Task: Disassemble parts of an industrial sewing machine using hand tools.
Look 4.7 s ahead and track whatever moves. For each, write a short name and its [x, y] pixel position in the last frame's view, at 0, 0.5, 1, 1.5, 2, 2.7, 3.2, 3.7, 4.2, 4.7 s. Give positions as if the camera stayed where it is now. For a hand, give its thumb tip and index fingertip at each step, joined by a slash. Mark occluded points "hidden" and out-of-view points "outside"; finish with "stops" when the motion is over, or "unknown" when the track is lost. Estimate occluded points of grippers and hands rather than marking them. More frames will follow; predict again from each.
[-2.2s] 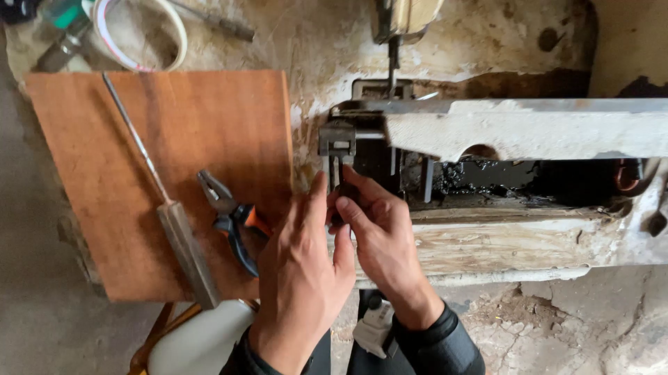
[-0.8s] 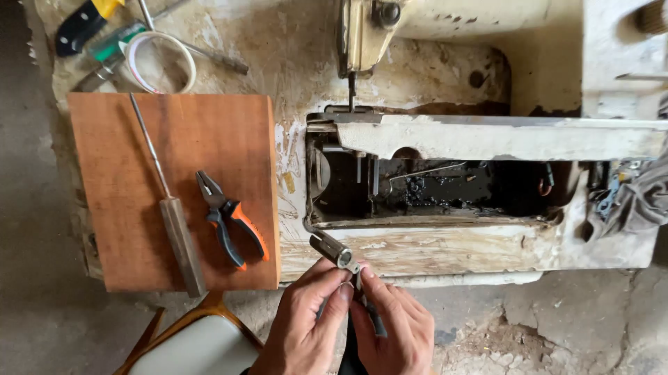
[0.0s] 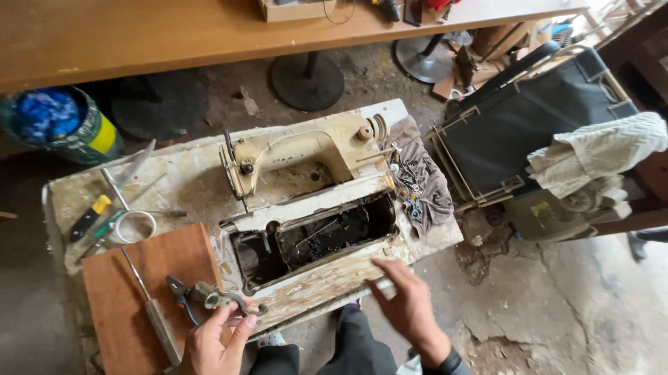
metal crank linkage with curved arm: [225, 299] [275, 287] [282, 308] [285, 295] [319, 259] [323, 260] [348, 229] [314, 249] [262, 267] [254, 266]
small hex key: hidden hidden hidden hidden hidden hidden [423, 200] [374, 257] [301, 300] [283, 298]
left hand: [251, 315]/[249, 300] [304, 303]/[295, 292] [313, 317]/[302, 304] [319, 302]/[304, 295] [348, 269]/[334, 262] [349, 273]/[336, 268] [374, 248]/[365, 241] [349, 279]/[333, 273] [303, 310]/[295, 292] [287, 308]/[277, 289]
right hand: [367, 282]/[373, 259] [433, 231]/[435, 222] [409, 191]/[408, 188] [424, 190]/[422, 186] [417, 218]/[416, 214] [425, 184]/[427, 182] [433, 209]/[437, 198] [389, 254]/[390, 245] [319, 296]/[315, 290] [305, 289]/[301, 282]

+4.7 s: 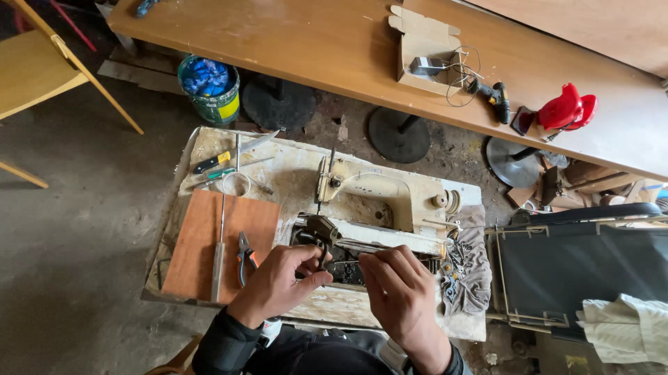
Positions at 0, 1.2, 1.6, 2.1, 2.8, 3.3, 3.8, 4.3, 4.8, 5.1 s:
metal crank linkage with curved arm: [323, 236] [380, 228] [380, 225] [382, 215] [434, 231] [440, 241] [439, 262] [420, 238] [424, 232] [429, 238]
small hex key: [345, 262] [409, 238] [417, 232] [425, 239] [479, 249] [481, 237] [453, 220] [455, 222] hidden hidden
left hand: [332, 278]/[329, 262] [388, 266]/[378, 250] [379, 259]/[390, 248] [391, 247]/[398, 237] [398, 215]/[412, 218] [422, 232]/[417, 234] [428, 272]/[412, 276] [403, 235]/[398, 242] [428, 230]/[426, 213] [441, 249]/[437, 226]
right hand: [362, 265]/[364, 258] [421, 250]/[419, 241] [435, 252]/[429, 240] [431, 268]/[428, 255] [465, 278]/[479, 263] [479, 272]/[480, 252] [467, 251]/[459, 228] [454, 254]/[459, 233] [414, 286]/[429, 269] [409, 285]/[429, 268]

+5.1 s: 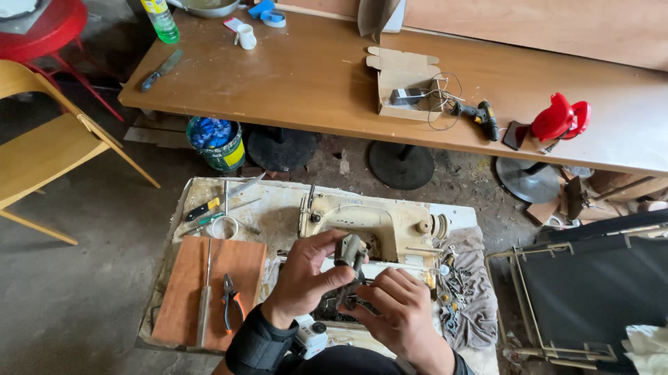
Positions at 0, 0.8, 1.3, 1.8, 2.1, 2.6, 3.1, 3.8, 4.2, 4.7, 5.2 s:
metal crank linkage with curved arm: [354, 262] [340, 263] [369, 266] [397, 278] [400, 282] [400, 270] [380, 264] [379, 275] [367, 284] [383, 280] [399, 282]
small hex key: hidden [369, 266] hidden hidden hidden hidden [397, 276] hidden hidden hidden hidden
left hand: [350, 274]/[362, 250] [339, 280]/[349, 250] [368, 290]/[376, 257] [405, 312]/[395, 273] [406, 315]/[398, 266] [400, 300]/[395, 252] [377, 285]/[372, 234] [371, 298]/[377, 248] [368, 303]/[376, 254] [352, 282]/[351, 270] [360, 291]/[359, 285]
right hand: [342, 312]/[358, 294] [354, 296]/[366, 279] [349, 297]/[354, 282] [366, 309]/[363, 285] [365, 310]/[361, 284] [368, 308]/[367, 290] [408, 276]/[407, 273] [378, 288]/[380, 256] [371, 308]/[376, 267] [398, 299]/[403, 263] [412, 294]/[416, 258]

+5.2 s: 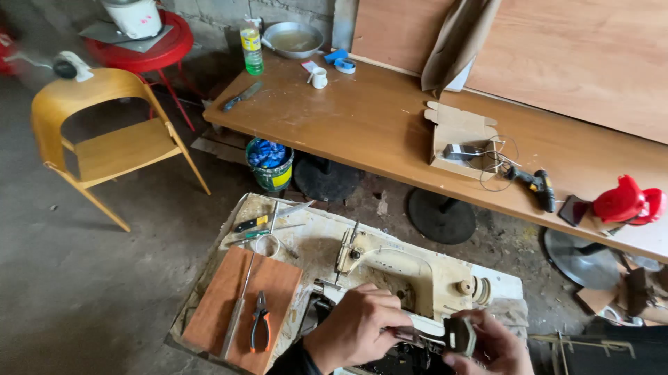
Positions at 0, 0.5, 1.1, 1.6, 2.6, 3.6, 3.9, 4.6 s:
metal crank linkage with curved arm: [440, 336] [434, 318] [434, 309] [437, 315] [411, 334] [393, 352] [400, 344] [406, 313]
left hand: [403, 337]/[403, 330] [416, 311]/[406, 299] [414, 299]/[405, 295] [421, 317]/[411, 311] [358, 320]/[371, 315] [379, 352]/[391, 337] [390, 342]/[403, 326] [392, 321]/[391, 291]
right hand: [450, 353]/[458, 316] [446, 341]/[441, 329] [430, 341]/[430, 335] [438, 341]/[431, 326] [429, 363]/[440, 329] outside/[402, 341] [394, 366]/[402, 326] [406, 334]/[421, 300]

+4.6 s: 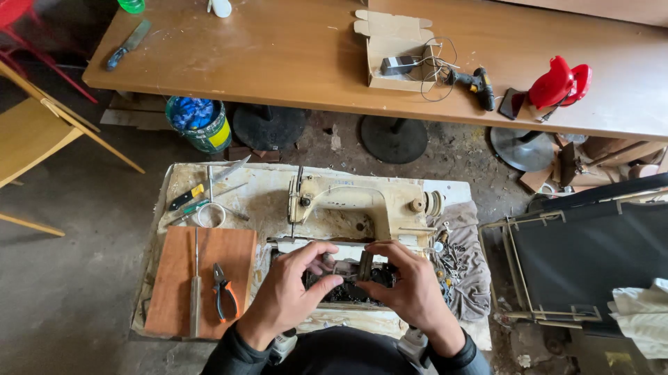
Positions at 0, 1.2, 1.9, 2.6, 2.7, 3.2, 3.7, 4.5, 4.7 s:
metal crank linkage with curved arm: [355, 268] [366, 281] [349, 266] [339, 278] [334, 281] [327, 279] [326, 280] [292, 274] [293, 271]
small hex key: hidden [365, 276] [352, 257] hidden hidden hidden hidden hidden hidden
left hand: [341, 281]/[335, 251] [355, 292]/[357, 270] [317, 279]/[316, 263] [323, 287]/[322, 273] [325, 289]/[324, 273] [324, 301]/[322, 264] [331, 296]/[327, 253] [294, 289]/[288, 276] [295, 286]/[291, 273]
right hand: [360, 287]/[368, 250] [382, 249]/[368, 262] [354, 293]/[348, 252] [332, 307]/[332, 264] [329, 309]/[330, 267] [327, 304]/[325, 264] [330, 302]/[329, 260] [430, 289]/[435, 272] [419, 289]/[422, 276]

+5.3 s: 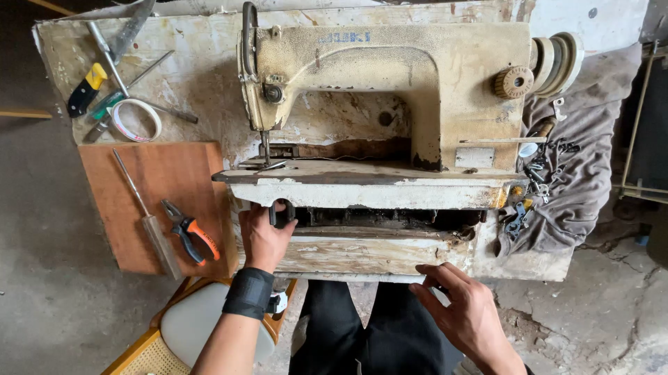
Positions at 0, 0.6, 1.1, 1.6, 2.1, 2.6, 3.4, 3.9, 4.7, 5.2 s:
metal crank linkage with curved arm: [280, 214] [279, 201] [265, 198] [256, 196] [234, 244] [228, 212] [244, 196] [248, 191] [231, 200] [222, 309]
left hand: [293, 222]/[281, 210] [286, 204]/[269, 202] [273, 214]/[261, 204] [266, 214]/[261, 208] [251, 248]/[222, 248] [235, 228]/[227, 218] [244, 199]/[233, 202] [246, 191]/[235, 192] [235, 200]/[221, 203] [195, 312]/[191, 294]
right hand: [416, 288]/[420, 268] [425, 289]/[428, 268] [381, 290]/[380, 268] [346, 308]/[346, 286] [350, 321]/[351, 295] [403, 309]/[409, 279] [461, 295]/[469, 269] [458, 286]/[464, 260] [396, 302]/[398, 275] outside/[265, 341]

